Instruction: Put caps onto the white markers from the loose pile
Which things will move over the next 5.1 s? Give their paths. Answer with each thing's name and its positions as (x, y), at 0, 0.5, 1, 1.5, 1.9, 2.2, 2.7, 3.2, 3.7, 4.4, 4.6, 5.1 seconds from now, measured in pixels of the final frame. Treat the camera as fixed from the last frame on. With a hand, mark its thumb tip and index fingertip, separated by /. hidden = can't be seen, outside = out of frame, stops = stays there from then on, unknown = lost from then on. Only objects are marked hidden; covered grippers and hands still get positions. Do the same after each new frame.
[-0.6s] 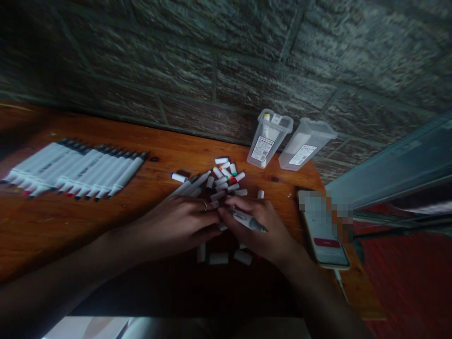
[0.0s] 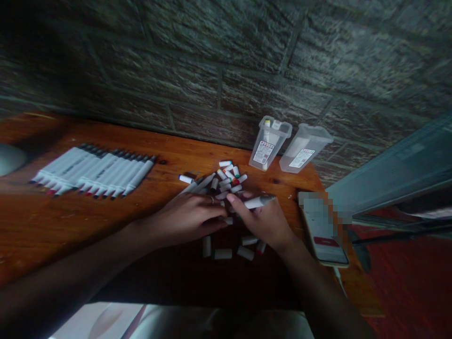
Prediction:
white marker with yellow end: (257, 202) (256, 199) (247, 195) (276, 203) (273, 205) (272, 203) (272, 203) (264, 204) (253, 210) (250, 213) (245, 218) (261, 208)
left hand: (223, 223)/(227, 221) (223, 227)/(222, 226) (223, 235)/(227, 232) (225, 231)/(224, 228) (226, 230)/(228, 228) (226, 227)/(230, 226) (227, 226)/(229, 225) (227, 224)/(230, 222) (225, 226)/(232, 222) (222, 227)/(232, 221) (220, 227)/(228, 222) unknown
right hand: (228, 198)/(231, 207) (235, 194)/(236, 204) (233, 194)/(236, 209) (253, 188)/(245, 202) (250, 186)/(242, 198) (250, 186)/(241, 198) (249, 188)/(241, 201) (236, 195)/(237, 212) (228, 202)/(233, 216) (226, 205)/(231, 217) (223, 213)/(230, 224) (237, 196)/(234, 202)

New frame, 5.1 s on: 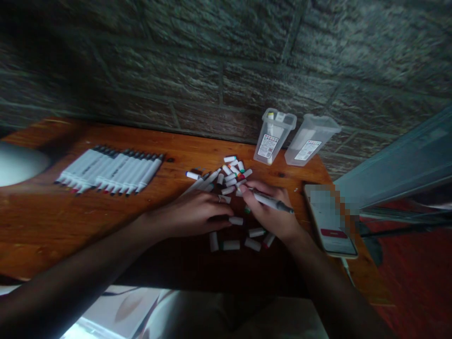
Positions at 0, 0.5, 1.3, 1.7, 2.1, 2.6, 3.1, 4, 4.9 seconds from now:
white marker with yellow end: (268, 202) (280, 195) (284, 203) (284, 203) (286, 203) (283, 202) (289, 195) (266, 193) (273, 216)
white cap with pink end: hidden hidden hidden hidden hidden hidden (222, 178) (211, 191) (215, 190)
right hand: (244, 190)/(241, 196) (250, 183)/(247, 185) (257, 182)/(251, 185) (254, 184)/(250, 187) (258, 182)/(253, 184) (254, 185)/(249, 188) (268, 174)/(266, 169) (256, 182)/(250, 188) (268, 179)/(264, 213)

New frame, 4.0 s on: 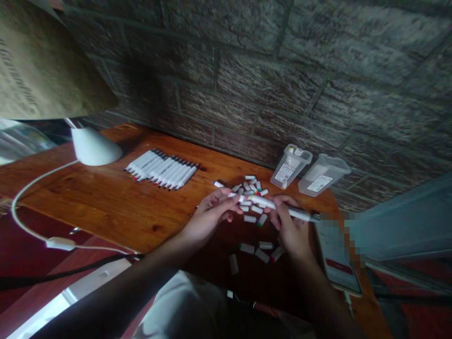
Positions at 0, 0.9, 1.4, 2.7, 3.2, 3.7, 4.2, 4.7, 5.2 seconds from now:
white marker with yellow end: (281, 208) (284, 228) (267, 242) (309, 210) (308, 202) (314, 204) (312, 203) (308, 204) (308, 203)
white cap with pink end: (238, 198) (242, 197) (241, 197) (246, 169) (249, 185) (253, 212) (273, 206) stops
left hand: (241, 198)/(235, 196) (245, 192)/(243, 207) (243, 192)/(244, 205) (265, 171)/(257, 173) (256, 193)/(257, 187) (255, 218)/(256, 217) (256, 260)/(262, 244) (253, 248)/(255, 249) (260, 215)/(262, 214)
right hand: (274, 197)/(268, 202) (284, 197)/(277, 225) (255, 214)/(250, 234) (307, 189)/(306, 212) (290, 192)/(293, 210) (298, 190)/(300, 209) (296, 191)/(298, 208) (291, 192)/(299, 213) (293, 194)/(300, 213)

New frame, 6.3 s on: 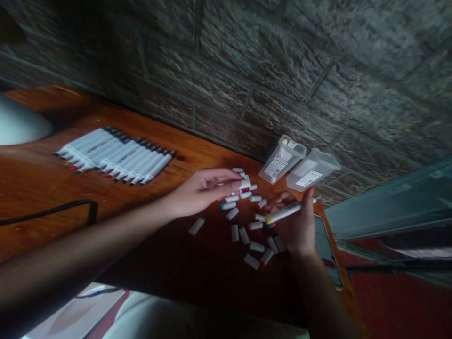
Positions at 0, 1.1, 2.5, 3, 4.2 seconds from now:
white marker with yellow end: (288, 211) (260, 218) (239, 231) (247, 206) (248, 222)
white marker cap: (240, 186) (235, 181) (224, 219) (233, 187) (236, 187)
left hand: (241, 190)/(244, 187) (236, 180)/(240, 179) (231, 202)/(235, 210) (226, 168)/(229, 183) (235, 179)/(243, 176)
right hand: (309, 189)/(279, 204) (254, 209)/(246, 213) (234, 229)/(234, 231) (246, 208)/(245, 213) (249, 210)/(238, 217)

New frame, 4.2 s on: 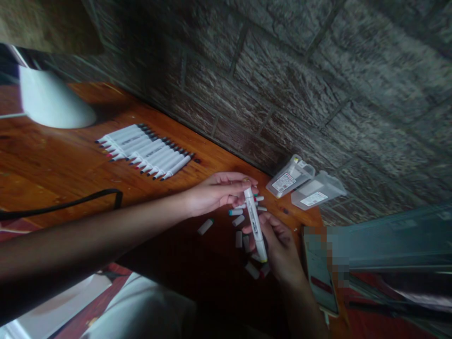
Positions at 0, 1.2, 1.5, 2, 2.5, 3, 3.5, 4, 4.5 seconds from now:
white marker with yellow end: (256, 229) (348, 190) (346, 160) hidden hidden hidden hidden hidden hidden
white marker cap: (249, 195) (398, 189) (381, 154) hidden hidden hidden hidden hidden hidden
white marker with green tip: (178, 167) (178, 167) (178, 167) (178, 167) (178, 167) (180, 167) (233, 179) (236, 192) (236, 198)
left hand: (253, 187)/(258, 186) (257, 190)/(251, 200) (249, 183)/(233, 199) (245, 181)/(223, 194) (281, 154)/(270, 166) (182, 167)/(177, 166) (236, 181)/(227, 182) (238, 197)/(241, 193) (238, 200)/(240, 195)
right hand: (260, 218)/(247, 223) (335, 186)/(329, 188) (342, 152)/(337, 159) (326, 162)/(326, 159) (286, 189)/(276, 192) (280, 197)/(270, 204) (278, 196)/(268, 206) (270, 197)/(263, 211) (273, 200)/(265, 210)

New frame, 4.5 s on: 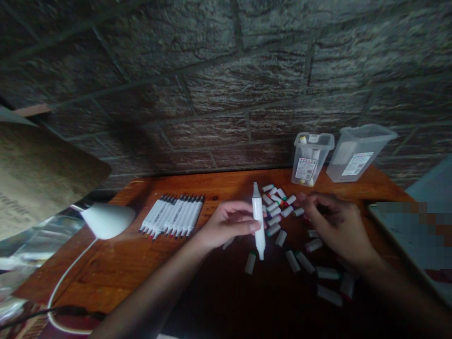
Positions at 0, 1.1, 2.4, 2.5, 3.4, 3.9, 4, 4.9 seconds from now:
white marker with green tip: (258, 222) (239, 189) (236, 187) (238, 188) (251, 198) (259, 202) (267, 201) (301, 197)
white cap with green end: hidden (274, 230) (279, 218) (283, 213) (278, 218) (274, 221) (282, 230) (314, 222)
left hand: (260, 225)/(261, 215) (240, 185)/(241, 183) (238, 183)/(236, 186) (240, 186)/(239, 185) (255, 202)/(256, 198) (265, 214)/(268, 204) (264, 210)/(266, 200) (257, 197)/(255, 203)
right hand: (301, 199)/(301, 212) (278, 234)/(271, 230) (276, 228)/(269, 217) (279, 221)/(275, 212) (274, 225)/(269, 218) (271, 228)/(266, 220) (276, 223)/(269, 215) (304, 197)/(296, 218)

